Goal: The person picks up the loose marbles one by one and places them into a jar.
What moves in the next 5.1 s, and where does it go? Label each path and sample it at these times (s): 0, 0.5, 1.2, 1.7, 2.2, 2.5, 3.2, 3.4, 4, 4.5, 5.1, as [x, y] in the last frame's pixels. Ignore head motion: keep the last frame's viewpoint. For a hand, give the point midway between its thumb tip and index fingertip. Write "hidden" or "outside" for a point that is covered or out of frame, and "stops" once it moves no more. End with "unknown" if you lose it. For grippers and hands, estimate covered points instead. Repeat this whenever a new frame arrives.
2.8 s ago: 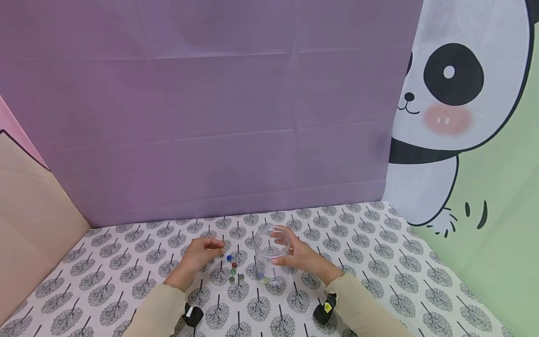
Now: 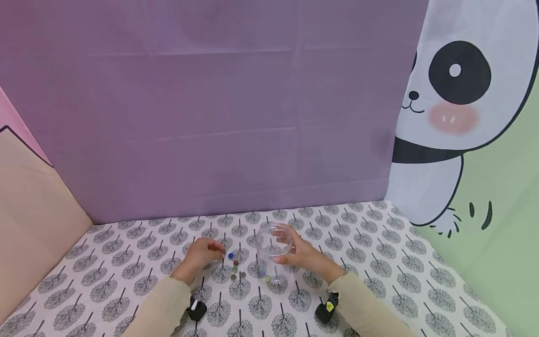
clear greenish glass marble: [224, 252] [224, 252] [223, 250] [221, 248] [222, 247] [223, 246] [227, 244] [227, 243] [233, 241] [235, 240] [238, 237]
left hand: [218, 251] [218, 251] [217, 248] [215, 246] [217, 245] [218, 244] [222, 242] [222, 241] [228, 239] [231, 237] [233, 235]

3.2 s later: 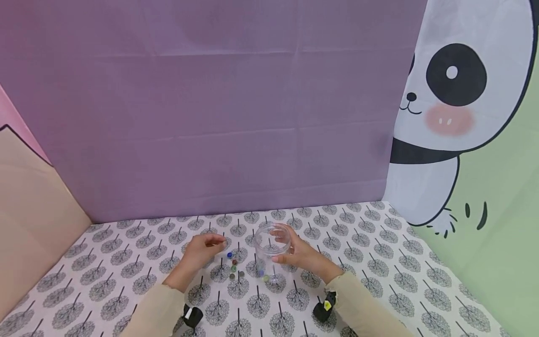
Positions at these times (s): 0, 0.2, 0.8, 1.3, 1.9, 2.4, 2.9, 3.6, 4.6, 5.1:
clear greenish glass marble: [226, 243] [226, 243] [231, 240] [234, 239] [237, 237] [240, 234] [243, 234] [247, 233] [252, 235] [256, 236]
left hand: [220, 242] [221, 241] [227, 239] [229, 237] [232, 235] [235, 233] [237, 233] [240, 232] [246, 235] [251, 236]

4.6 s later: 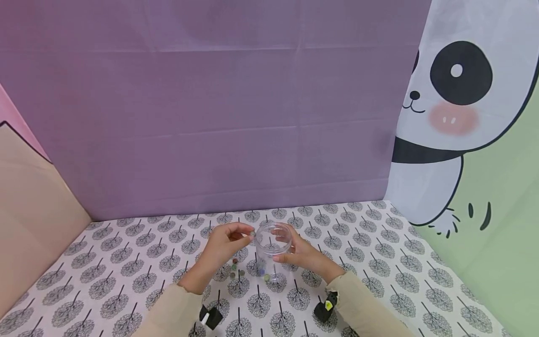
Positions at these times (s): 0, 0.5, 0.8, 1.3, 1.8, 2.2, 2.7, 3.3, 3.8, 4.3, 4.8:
left hand: [247, 234] [251, 235] [252, 236] [253, 235] [252, 236] [246, 238] [240, 238] [233, 238] [229, 240] [228, 241] [226, 244]

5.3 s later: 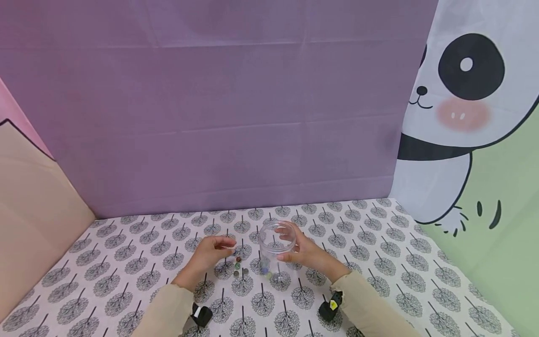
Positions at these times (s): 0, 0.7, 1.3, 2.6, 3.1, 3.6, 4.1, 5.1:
dark blue marble: [234, 252] [234, 252] [235, 252] [235, 250] [235, 245] [238, 237] [245, 233] [253, 230]
left hand: [228, 245] [227, 249] [229, 252] [229, 250] [229, 245] [232, 237] [240, 233] [247, 230]

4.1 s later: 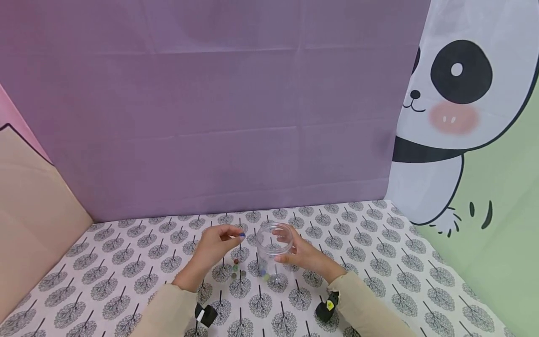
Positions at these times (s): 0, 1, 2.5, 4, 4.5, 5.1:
dark blue marble: [243, 235] [250, 232] [256, 234] [260, 238] [267, 260] [267, 260]
left hand: [237, 235] [244, 232] [252, 235] stops

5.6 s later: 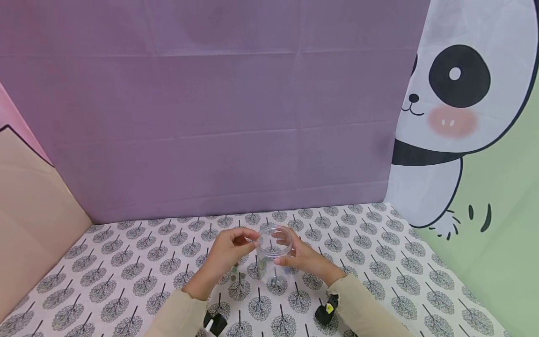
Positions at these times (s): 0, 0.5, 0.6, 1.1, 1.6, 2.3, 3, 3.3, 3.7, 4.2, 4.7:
left hand: [252, 240] [248, 240] [247, 240] [244, 242] [241, 244] [237, 248] [232, 252] [231, 256] [231, 260] [230, 267] [229, 269]

